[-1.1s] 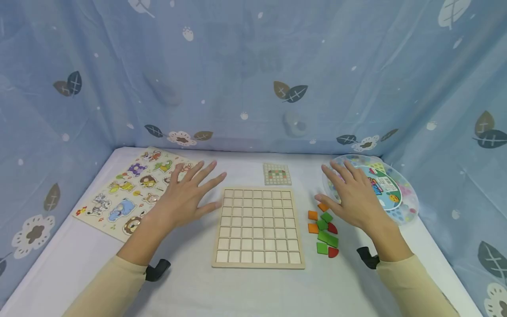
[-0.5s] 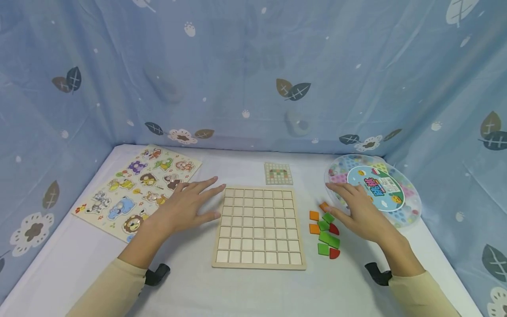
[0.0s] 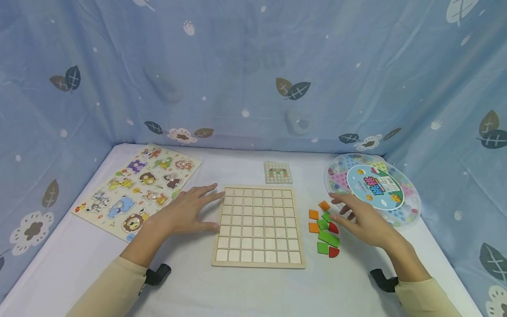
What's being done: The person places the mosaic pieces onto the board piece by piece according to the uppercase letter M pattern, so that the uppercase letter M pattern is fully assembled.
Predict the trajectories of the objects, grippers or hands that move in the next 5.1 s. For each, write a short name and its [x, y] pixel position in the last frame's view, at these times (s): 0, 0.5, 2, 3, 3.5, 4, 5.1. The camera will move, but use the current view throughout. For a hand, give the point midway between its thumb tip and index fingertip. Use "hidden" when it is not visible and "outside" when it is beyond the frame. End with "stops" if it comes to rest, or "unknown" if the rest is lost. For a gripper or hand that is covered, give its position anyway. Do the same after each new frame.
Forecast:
red quarter-circle mosaic piece: [333, 228] [333, 228] [332, 226] [328, 225] [328, 219] [320, 212] [278, 196]
right hand: [333, 209] [335, 217] [332, 221] [329, 229] [330, 222] [324, 214] [279, 200]

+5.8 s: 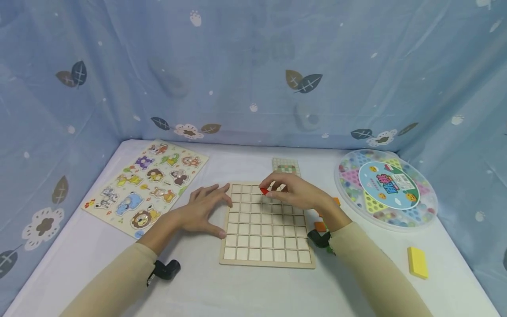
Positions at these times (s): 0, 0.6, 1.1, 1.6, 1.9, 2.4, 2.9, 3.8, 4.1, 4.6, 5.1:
red quarter-circle mosaic piece: [264, 190] [250, 196] [245, 203] [246, 205] stops
right hand: [265, 193] [250, 199] [245, 207] [245, 208] [245, 207] [242, 208] [243, 209] [246, 207] [253, 206] [276, 209] [295, 207]

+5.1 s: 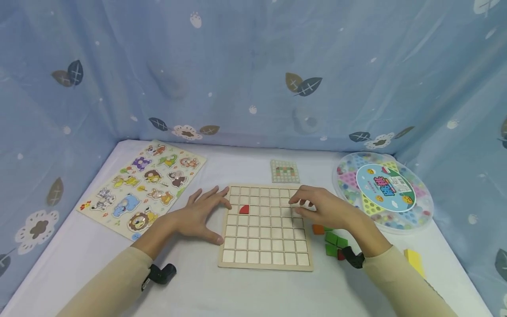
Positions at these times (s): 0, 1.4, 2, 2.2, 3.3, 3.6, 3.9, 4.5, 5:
green square mosaic piece: hidden [328, 226] [328, 226] [327, 225] [328, 203] [323, 200] [315, 195] [292, 192] [278, 189]
right hand: [294, 209] [326, 216] [327, 222] [327, 224] [330, 205] [326, 202] [317, 197] [293, 193] [279, 191]

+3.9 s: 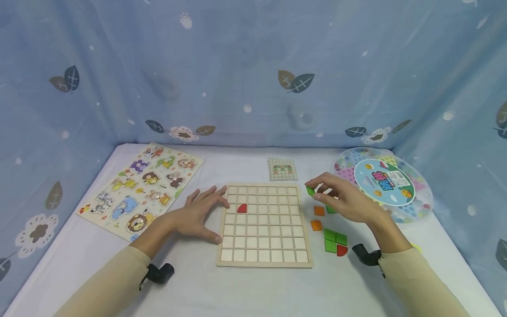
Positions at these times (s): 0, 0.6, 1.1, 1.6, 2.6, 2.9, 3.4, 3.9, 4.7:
green square mosaic piece: [311, 191] [288, 189] [273, 186] [259, 188] [251, 202] [252, 204] stops
right hand: [313, 194] [289, 190] [275, 189] [261, 190] [250, 203] [250, 205] [250, 207] [249, 207] [261, 205]

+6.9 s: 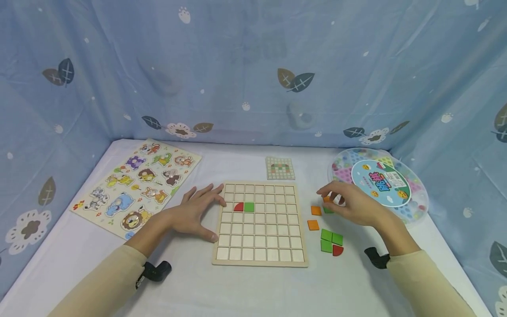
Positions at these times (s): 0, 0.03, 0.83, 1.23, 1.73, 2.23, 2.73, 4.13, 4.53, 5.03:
orange square mosaic piece: [316, 210] [316, 210] [316, 210] [316, 210] [316, 209] [315, 204] [310, 199] [282, 188] [274, 189] [266, 193]
right hand: [324, 201] [324, 202] [325, 207] [318, 209] [316, 210] [316, 203] [312, 201] [285, 191] [276, 192] [267, 194]

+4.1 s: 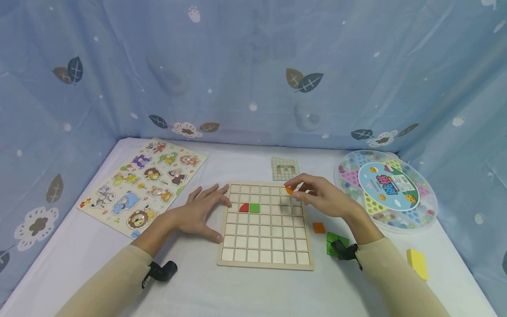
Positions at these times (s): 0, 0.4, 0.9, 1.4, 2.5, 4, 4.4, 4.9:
orange square mosaic piece: [289, 189] [281, 190] [272, 194] [268, 197] [265, 208] stops
right hand: [292, 193] [283, 193] [274, 195] [268, 198] [263, 209] [290, 206] [306, 206] [325, 208]

